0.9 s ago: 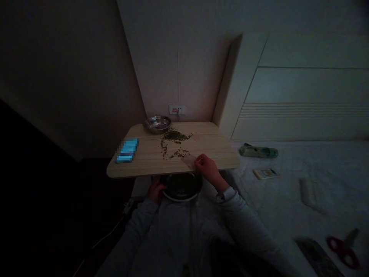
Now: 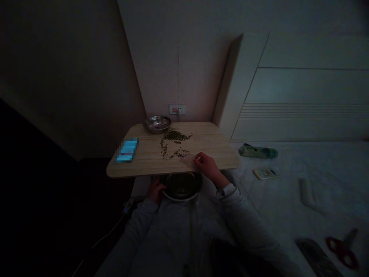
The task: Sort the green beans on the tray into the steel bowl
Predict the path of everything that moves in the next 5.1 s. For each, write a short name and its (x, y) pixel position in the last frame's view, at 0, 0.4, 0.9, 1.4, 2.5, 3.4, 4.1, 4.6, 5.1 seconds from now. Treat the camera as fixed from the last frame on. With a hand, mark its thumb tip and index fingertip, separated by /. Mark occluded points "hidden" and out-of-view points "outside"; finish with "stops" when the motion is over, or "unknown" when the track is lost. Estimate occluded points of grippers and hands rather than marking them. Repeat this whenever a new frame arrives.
translucent semicircular plastic scraper: (189, 161) (185, 162) (181, 164) (179, 167) (194, 160) (200, 146) (200, 146) (195, 145) (187, 151)
right hand: (195, 161)/(195, 161) (192, 160)/(191, 160) (187, 160)/(186, 159) (185, 163)/(184, 161) (199, 159)/(200, 158) (207, 147)/(207, 147) (207, 145)/(207, 145) (200, 143)/(199, 144) (193, 148)/(192, 150)

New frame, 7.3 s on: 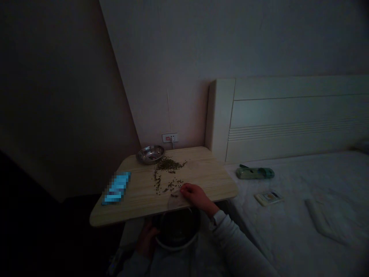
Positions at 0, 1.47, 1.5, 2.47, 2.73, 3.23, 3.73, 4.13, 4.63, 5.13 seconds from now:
translucent semicircular plastic scraper: (176, 199) (179, 191) (178, 193) (178, 196) (179, 197) (185, 191) (181, 195) (182, 195) (185, 192) (185, 193)
right hand: (182, 192)/(180, 193) (185, 188)/(184, 190) (184, 188)/(184, 190) (184, 191)/(185, 193) (184, 194)/(185, 195) (191, 187)/(191, 189) (184, 193)/(186, 195) (188, 192)/(189, 194) stops

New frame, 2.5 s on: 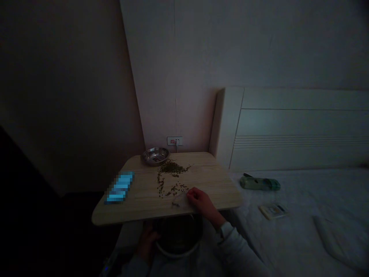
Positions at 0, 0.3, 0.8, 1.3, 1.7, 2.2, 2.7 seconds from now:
translucent semicircular plastic scraper: (180, 200) (181, 201) (188, 196) (183, 200) (184, 200) (188, 197) (188, 198)
right hand: (187, 196)/(187, 198) (187, 199)/(187, 200) (194, 192)/(194, 195) (187, 198)/(188, 200) (191, 197)/(191, 200) stops

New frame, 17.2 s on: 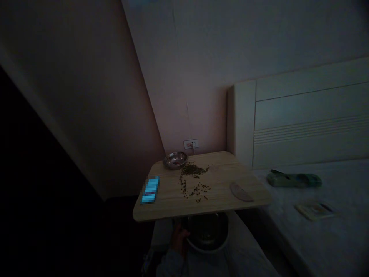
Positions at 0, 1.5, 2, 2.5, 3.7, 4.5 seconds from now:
translucent semicircular plastic scraper: (240, 192) (240, 192) (240, 192) hidden (205, 189) (207, 191)

